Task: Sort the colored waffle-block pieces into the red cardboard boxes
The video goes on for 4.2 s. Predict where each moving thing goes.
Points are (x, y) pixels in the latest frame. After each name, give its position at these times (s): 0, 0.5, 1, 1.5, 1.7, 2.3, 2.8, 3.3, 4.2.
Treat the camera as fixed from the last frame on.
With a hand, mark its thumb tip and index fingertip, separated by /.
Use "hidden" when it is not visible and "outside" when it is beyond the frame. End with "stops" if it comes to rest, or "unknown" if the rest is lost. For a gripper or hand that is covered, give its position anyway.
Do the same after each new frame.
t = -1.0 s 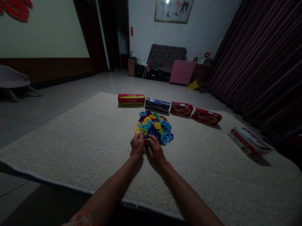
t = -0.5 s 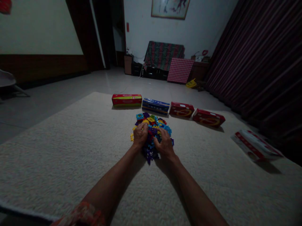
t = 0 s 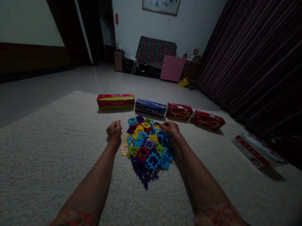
yellow square waffle block: (158, 126) (156, 127) (163, 119) (200, 137) (204, 139) (181, 131) (193, 134) (205, 143) (205, 143)
light blue waffle block: hidden (156, 124) (159, 118) (194, 134) (199, 138) (171, 128) (169, 138) (166, 140) (166, 140)
left hand: (119, 122)/(121, 123) (122, 123)/(123, 124) (123, 124)/(123, 123) (140, 121)/(140, 119) (143, 122)/(144, 121) (175, 130)/(174, 121) (166, 139)/(171, 131) (145, 124)/(148, 122) (139, 131)/(140, 127)
right hand: (163, 126)/(162, 127) (158, 128)/(158, 127) (166, 118)/(165, 117) (206, 136)/(204, 135) (208, 138)/(207, 137) (187, 128)/(187, 126) (197, 133)/(197, 132) (189, 129)/(187, 126) (144, 127)/(147, 123)

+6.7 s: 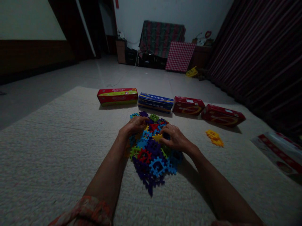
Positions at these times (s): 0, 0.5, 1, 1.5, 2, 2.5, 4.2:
solid yellow waffle block: (158, 137) (162, 126) (162, 126) (162, 126) (161, 124) (166, 125) (210, 134)
left hand: (143, 127)/(150, 121) (144, 125)/(151, 121) (141, 129)/(148, 124) (142, 128)/(149, 124) (156, 120)/(157, 113) (167, 120)/(164, 118) unknown
right hand: (161, 139)/(160, 136) (165, 127)/(165, 125) (164, 126)/(164, 124) (163, 126)/(163, 124) (164, 123)/(161, 122) (167, 122)/(166, 120) (150, 149)/(146, 145)

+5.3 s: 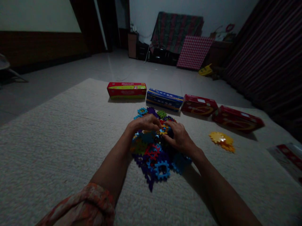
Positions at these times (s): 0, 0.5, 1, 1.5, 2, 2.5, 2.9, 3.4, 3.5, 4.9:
yellow open-frame waffle block: (163, 130) (164, 130) (198, 125) (231, 140) (238, 143) hidden hidden hidden hidden hidden
yellow toothed waffle block: hidden hidden (150, 127) (169, 124) (176, 134) (196, 127) (221, 137) (212, 139) stops
left hand: (156, 129)/(160, 130) (146, 130)/(147, 131) (149, 125)/(144, 126) (166, 122)/(161, 124) (173, 128)/(172, 132) (168, 122)/(167, 122) (159, 118)/(159, 118) (139, 129)/(146, 128) (134, 134)/(142, 131) (135, 140)/(140, 137)
right hand: (164, 135)/(162, 124) (164, 135)/(162, 126) (195, 131)/(193, 120) (225, 139)/(228, 132) (179, 143)/(179, 131) (195, 135)/(196, 131) (218, 137)/(221, 132) (162, 163)/(161, 152) (149, 176)/(147, 161) (149, 155)/(148, 147)

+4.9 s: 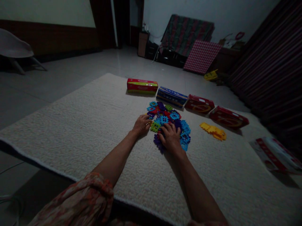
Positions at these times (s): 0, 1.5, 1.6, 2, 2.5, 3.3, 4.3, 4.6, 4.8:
yellow open-frame waffle block: hidden (160, 129) (160, 129) (163, 127) (161, 125) (164, 128) (167, 128) (169, 126) (171, 128)
yellow ring waffle block: hidden (145, 116) (145, 116) (148, 125) (147, 121) (146, 116) (148, 117) (155, 116) (167, 124)
left hand: (149, 124)/(152, 123) (157, 126)/(158, 123) (157, 126)/(158, 123) (147, 129)/(147, 128) unknown
right hand: (160, 134)/(159, 128) (161, 131)/(160, 127) (161, 130)/(160, 128) (165, 129)/(164, 127) (165, 129)/(163, 126) (167, 128)/(166, 123) (169, 128)/(167, 124) (171, 126)/(169, 123) (175, 127)/(174, 124)

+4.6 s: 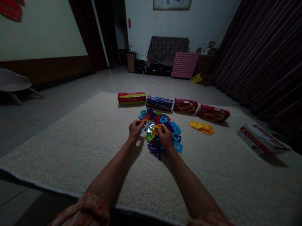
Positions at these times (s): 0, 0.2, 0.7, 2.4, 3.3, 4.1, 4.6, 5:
yellow open-frame waffle block: (157, 129) (159, 129) (195, 127) hidden hidden hidden hidden hidden
yellow ring waffle block: (143, 122) (154, 127) (194, 130) hidden hidden hidden hidden hidden
left hand: (143, 122)/(142, 123) (155, 125)/(153, 127) (165, 129)/(167, 125) (151, 126)/(152, 125) stops
right hand: (158, 128)/(156, 125) (162, 129)/(161, 126) (195, 129)/(195, 127) (171, 124)/(168, 122) (170, 126)/(167, 123) (176, 131)/(175, 129) (173, 134)/(171, 132) (172, 133)/(169, 132)

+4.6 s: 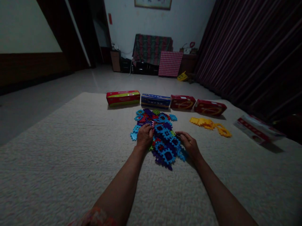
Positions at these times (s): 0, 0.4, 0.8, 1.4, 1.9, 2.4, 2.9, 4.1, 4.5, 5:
pile of multicolored waffle blocks: (158, 136) (158, 136) (158, 136) (157, 136) (158, 136) (157, 136) (158, 135) (151, 136) stops
bunch of yellow waffle blocks: (209, 125) (209, 125) (209, 125) (209, 125) (209, 125) (209, 125) (209, 125) (206, 125) (207, 125) (203, 126)
left hand: (151, 129)/(154, 129) (150, 130)/(153, 130) (150, 130)/(154, 130) (150, 130)/(153, 129) (150, 130)/(153, 130) (150, 132)/(152, 131) (163, 137)/(165, 132) (192, 117)/(192, 114) (198, 118)/(198, 117) (197, 118)/(198, 118)
right hand: (180, 135)/(176, 133) (179, 134)/(175, 133) (178, 136)/(174, 132) (173, 131)/(170, 127) (177, 133)/(174, 130) (178, 134)/(174, 132) (174, 143)/(173, 136) (220, 128)/(222, 125) (214, 126)/(214, 121) (208, 126)/(204, 120)

